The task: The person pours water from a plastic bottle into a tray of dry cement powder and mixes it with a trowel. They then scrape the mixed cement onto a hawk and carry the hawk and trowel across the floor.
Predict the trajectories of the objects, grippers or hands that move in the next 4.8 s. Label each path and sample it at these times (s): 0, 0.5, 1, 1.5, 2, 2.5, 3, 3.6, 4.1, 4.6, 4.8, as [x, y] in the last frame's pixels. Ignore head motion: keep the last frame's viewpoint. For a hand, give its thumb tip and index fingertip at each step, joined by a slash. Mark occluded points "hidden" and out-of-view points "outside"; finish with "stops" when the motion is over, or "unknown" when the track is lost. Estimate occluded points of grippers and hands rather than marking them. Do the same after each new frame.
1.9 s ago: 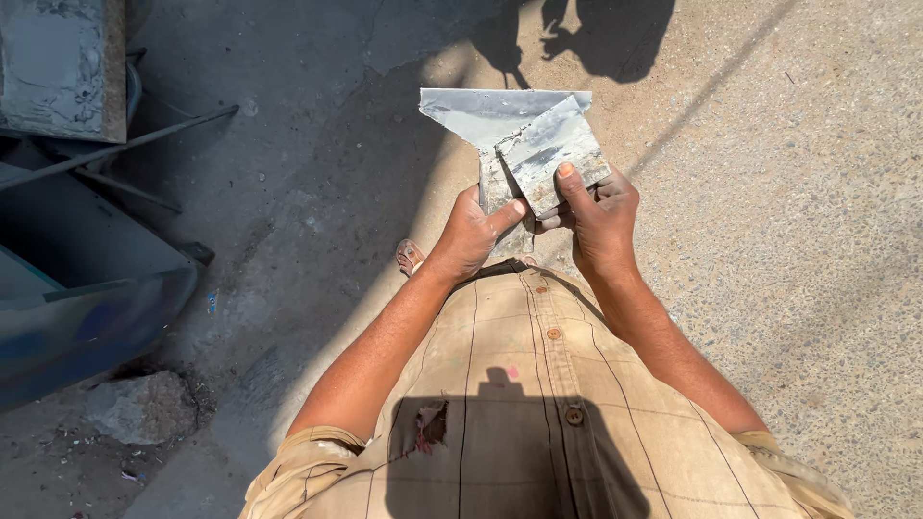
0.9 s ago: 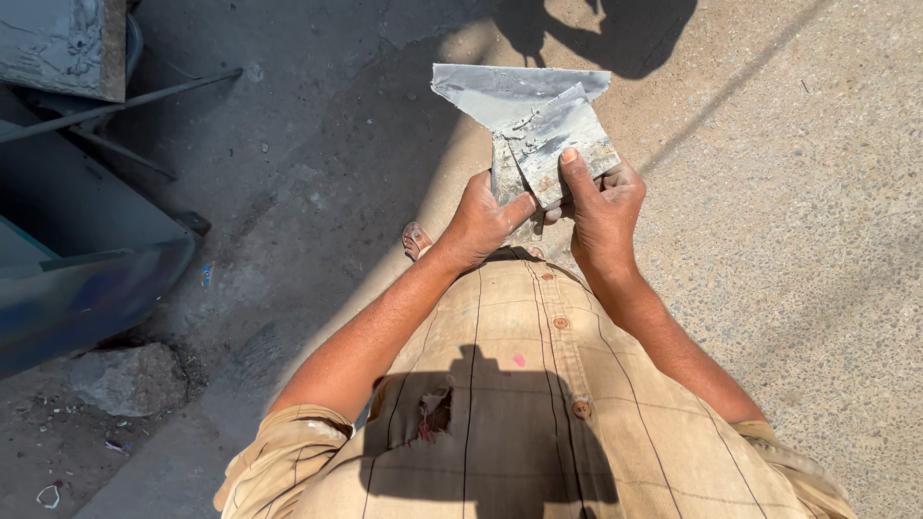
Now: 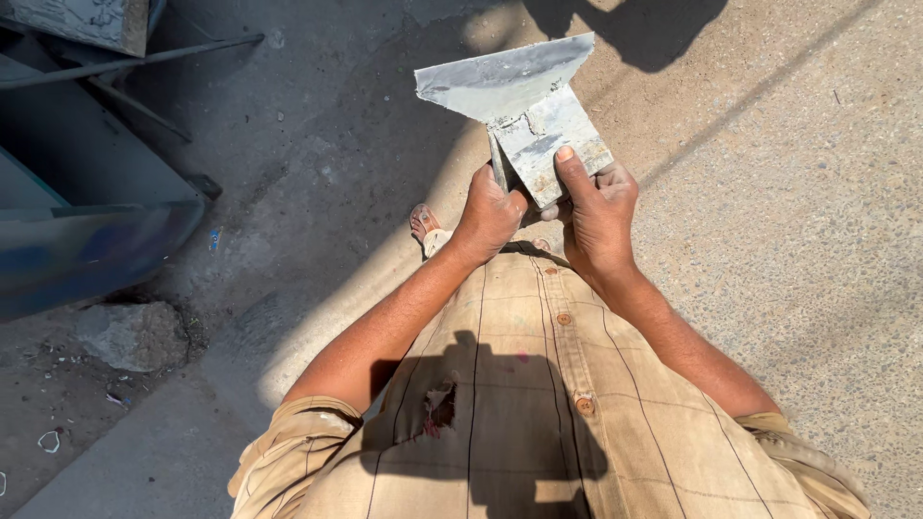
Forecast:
wide T-shaped metal scraper: [503, 101] [511, 98] [596, 90] [371, 70] [286, 41] [191, 6] outside [127, 5] outside [278, 35] [269, 11]
small rectangular metal scraper: [551, 146] [561, 140] [520, 115] [411, 102] [313, 64] [221, 10] outside [149, 23] outside outside outside
left hand: [531, 184]/[542, 166] [541, 191]/[551, 172] [542, 197]/[544, 174] [435, 153]/[443, 145] [360, 126]/[363, 105] [301, 77]/[293, 48] [284, 50]/[284, 28] [221, 89]/[219, 70] [273, 101]/[276, 77] [269, 100]/[282, 89] [257, 82]/[281, 69]
right hand: [566, 150]/[554, 153] [571, 149]/[560, 150] [540, 132]/[534, 138] [420, 105]/[432, 111] [318, 64]/[329, 68] outside/[235, 16] outside [150, 16]/[169, 30] outside/[183, 7] outside outside

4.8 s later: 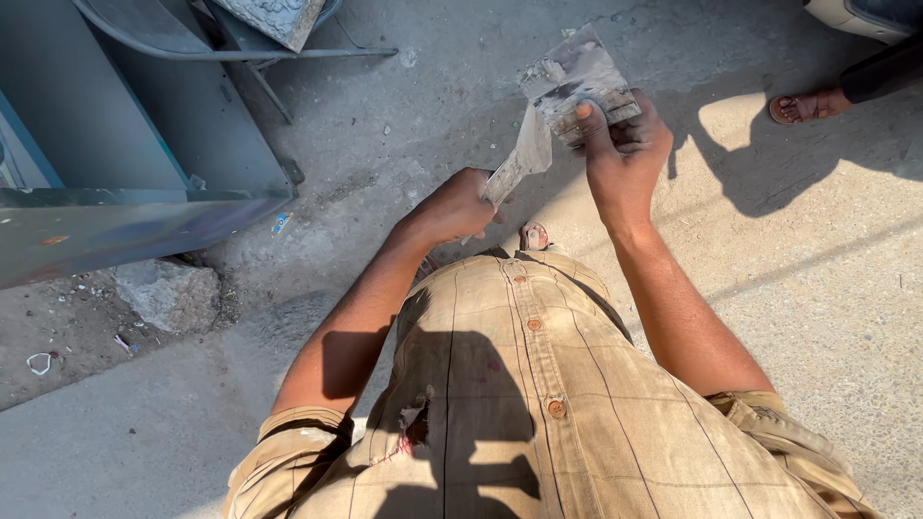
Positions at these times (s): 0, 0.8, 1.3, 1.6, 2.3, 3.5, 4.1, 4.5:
wide T-shaped metal scraper: [526, 150] [471, 122] [458, 116] [446, 114] [433, 106] [420, 130] [427, 161] [456, 196]
small rectangular metal scraper: [580, 87] [660, 81] [573, 106] [516, 126] [457, 107] [563, 126] [480, 152] [470, 110]
left hand: [493, 206]/[509, 193] [491, 186]/[498, 160] [484, 180]/[488, 156] [469, 167]/[468, 144] [478, 187]/[481, 175] [402, 198]/[386, 137] [390, 218]/[399, 153] [408, 242]/[422, 179]
right hand: [564, 119]/[572, 119] [652, 101]/[651, 86] [577, 120]/[577, 105] [526, 153]/[519, 114] [484, 155]/[461, 107] [570, 134]/[562, 122] [520, 171]/[478, 156] [505, 124]/[468, 104]

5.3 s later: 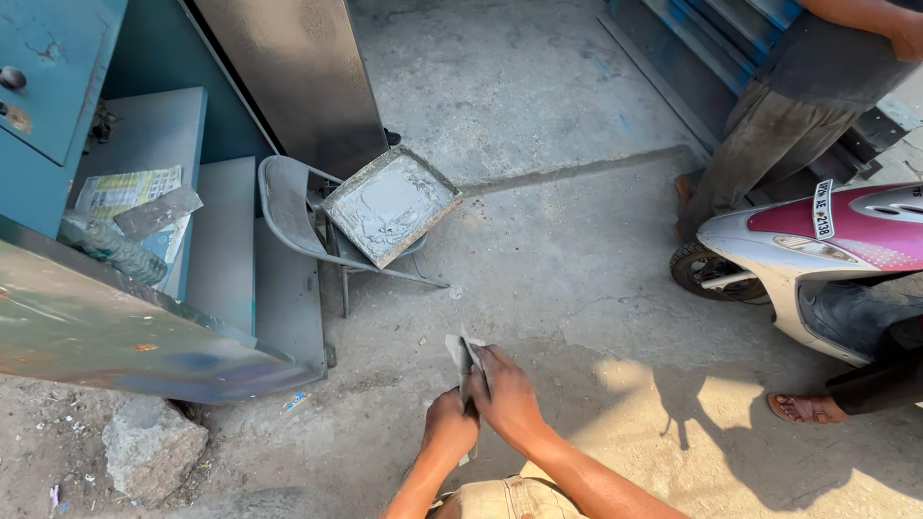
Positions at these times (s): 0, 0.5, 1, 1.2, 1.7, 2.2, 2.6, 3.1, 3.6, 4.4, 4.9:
wide T-shaped metal scraper: [460, 360] [463, 362] [442, 356] [478, 345] [532, 349] [541, 355] [519, 340] [492, 356] [513, 362] [609, 402] [595, 399]
small rectangular metal scraper: [475, 358] [508, 337] [502, 354] [562, 356] [643, 393] [613, 349] [569, 324] [568, 328] [567, 359] [694, 431] [658, 396]
left hand: [475, 400]/[468, 404] [472, 397]/[460, 392] [482, 378]/[479, 381] [511, 381]/[509, 385] [534, 383]/[536, 382] [533, 391]/[531, 388] [526, 380]/[515, 385] [503, 387]/[508, 387] [523, 394]/[523, 387] [580, 427]/[584, 430] unknown
right hand: [484, 364]/[484, 347] [500, 353]/[502, 353] [507, 381]/[513, 361] [555, 380]/[558, 374] [639, 408]/[641, 397] [600, 383]/[609, 353] [563, 354]/[563, 324] [567, 334]/[555, 338] [578, 362]/[561, 363] [673, 470]/[695, 435] [628, 421]/[643, 400]

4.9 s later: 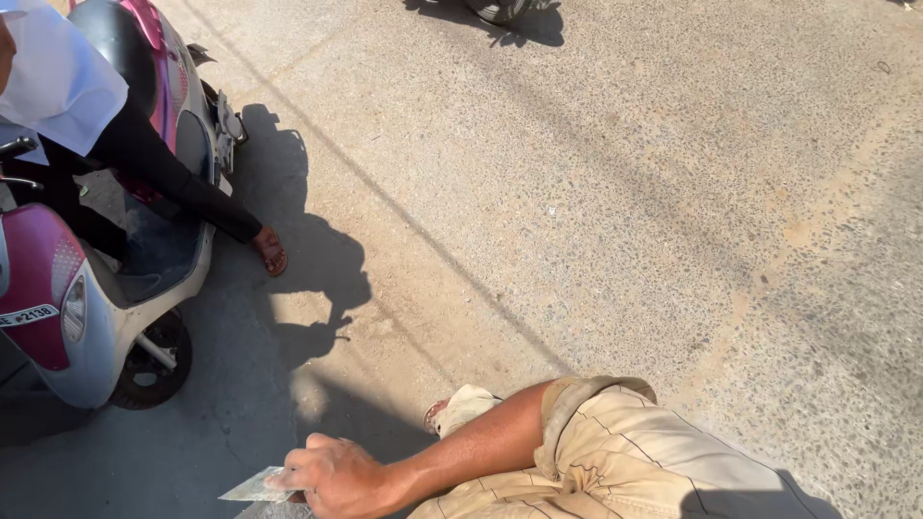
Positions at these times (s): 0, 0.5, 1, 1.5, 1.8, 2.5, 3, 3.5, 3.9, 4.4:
wide T-shaped metal scraper: [309, 510] outside outside [273, 500] outside outside outside outside outside outside
small rectangular metal scraper: [263, 486] [263, 476] outside [278, 510] [317, 423] outside outside outside outside outside
right hand: [304, 498]/[275, 497] [310, 481]/[274, 480] [300, 517]/outside [311, 484]/[290, 488] [320, 418]/[327, 422] outside outside outside outside outside

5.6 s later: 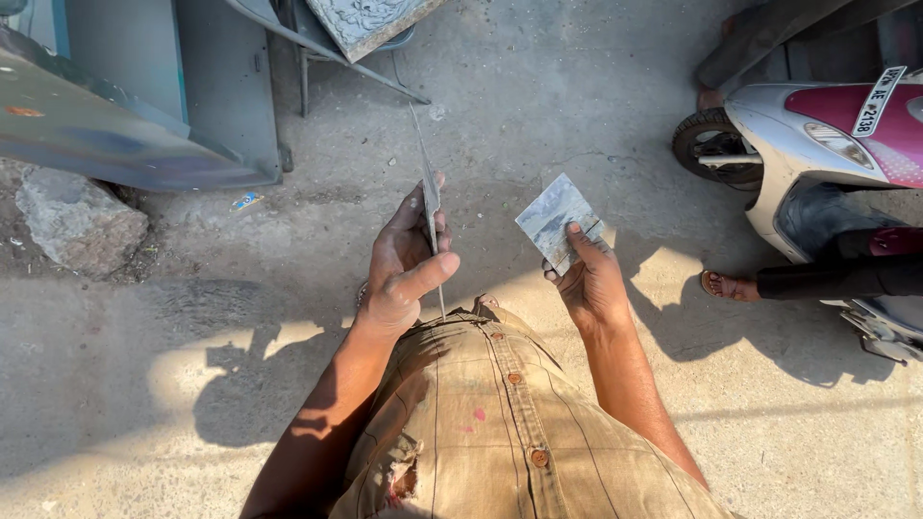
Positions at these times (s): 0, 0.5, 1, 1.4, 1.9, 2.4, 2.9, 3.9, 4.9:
wide T-shaped metal scraper: [430, 202] [446, 177] [419, 214] [381, 202] [299, 227] [169, 236] [134, 266] [126, 265] [210, 232]
small rectangular metal scraper: [561, 223] [551, 215] [480, 176] [437, 154] [307, 193] [154, 221] [129, 254] [152, 219] [155, 216]
left hand: [452, 265]/[441, 182] [460, 256]/[444, 176] [437, 252]/[438, 226] [392, 257]/[397, 227] [321, 261]/[328, 246] [202, 257]/[222, 252] [197, 276]/[193, 274] [188, 278]/[185, 265] [243, 240]/[240, 225]
right hand: [574, 225]/[567, 223] [563, 219]/[556, 214] [487, 198]/[490, 180] [445, 170]/[443, 161] [318, 195]/[316, 180] [166, 221]/[172, 210] [140, 248]/[132, 237] [159, 228]/[151, 221] [213, 215]/[187, 206]

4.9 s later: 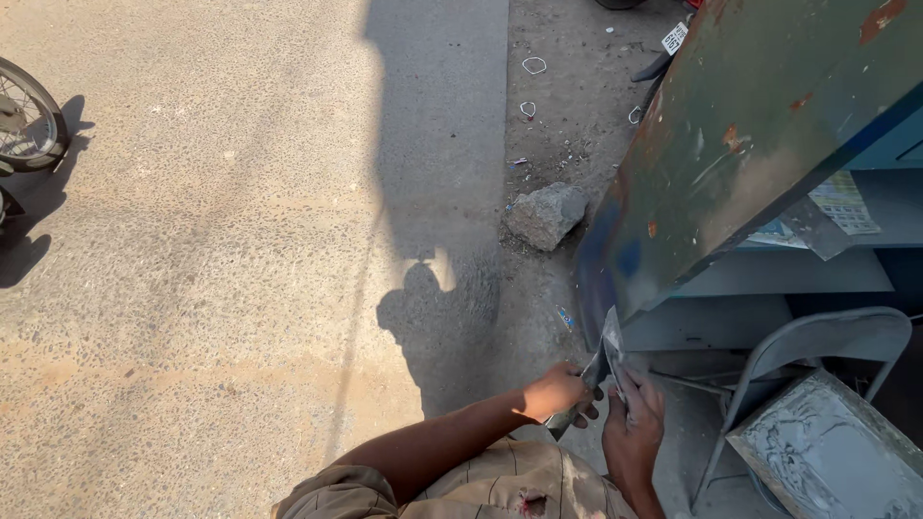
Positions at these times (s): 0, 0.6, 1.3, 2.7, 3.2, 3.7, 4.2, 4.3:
wide T-shaped metal scraper: [593, 371] [593, 373] [670, 452] [693, 403] [739, 433] [802, 454] [824, 442] [821, 449]
small rectangular metal scraper: [616, 352] [648, 401] outside outside outside outside stops
left hand: [589, 396]/[599, 391] [578, 422]/[590, 412] [622, 467]/[661, 424] [681, 409]/[682, 413] [728, 422]/[722, 415] [790, 425]/[781, 422] [816, 417]/[817, 418] [810, 430]/[814, 430]
right hand: [620, 391]/[625, 373] [650, 417]/[639, 421] outside outside outside outside/[887, 514] outside outside

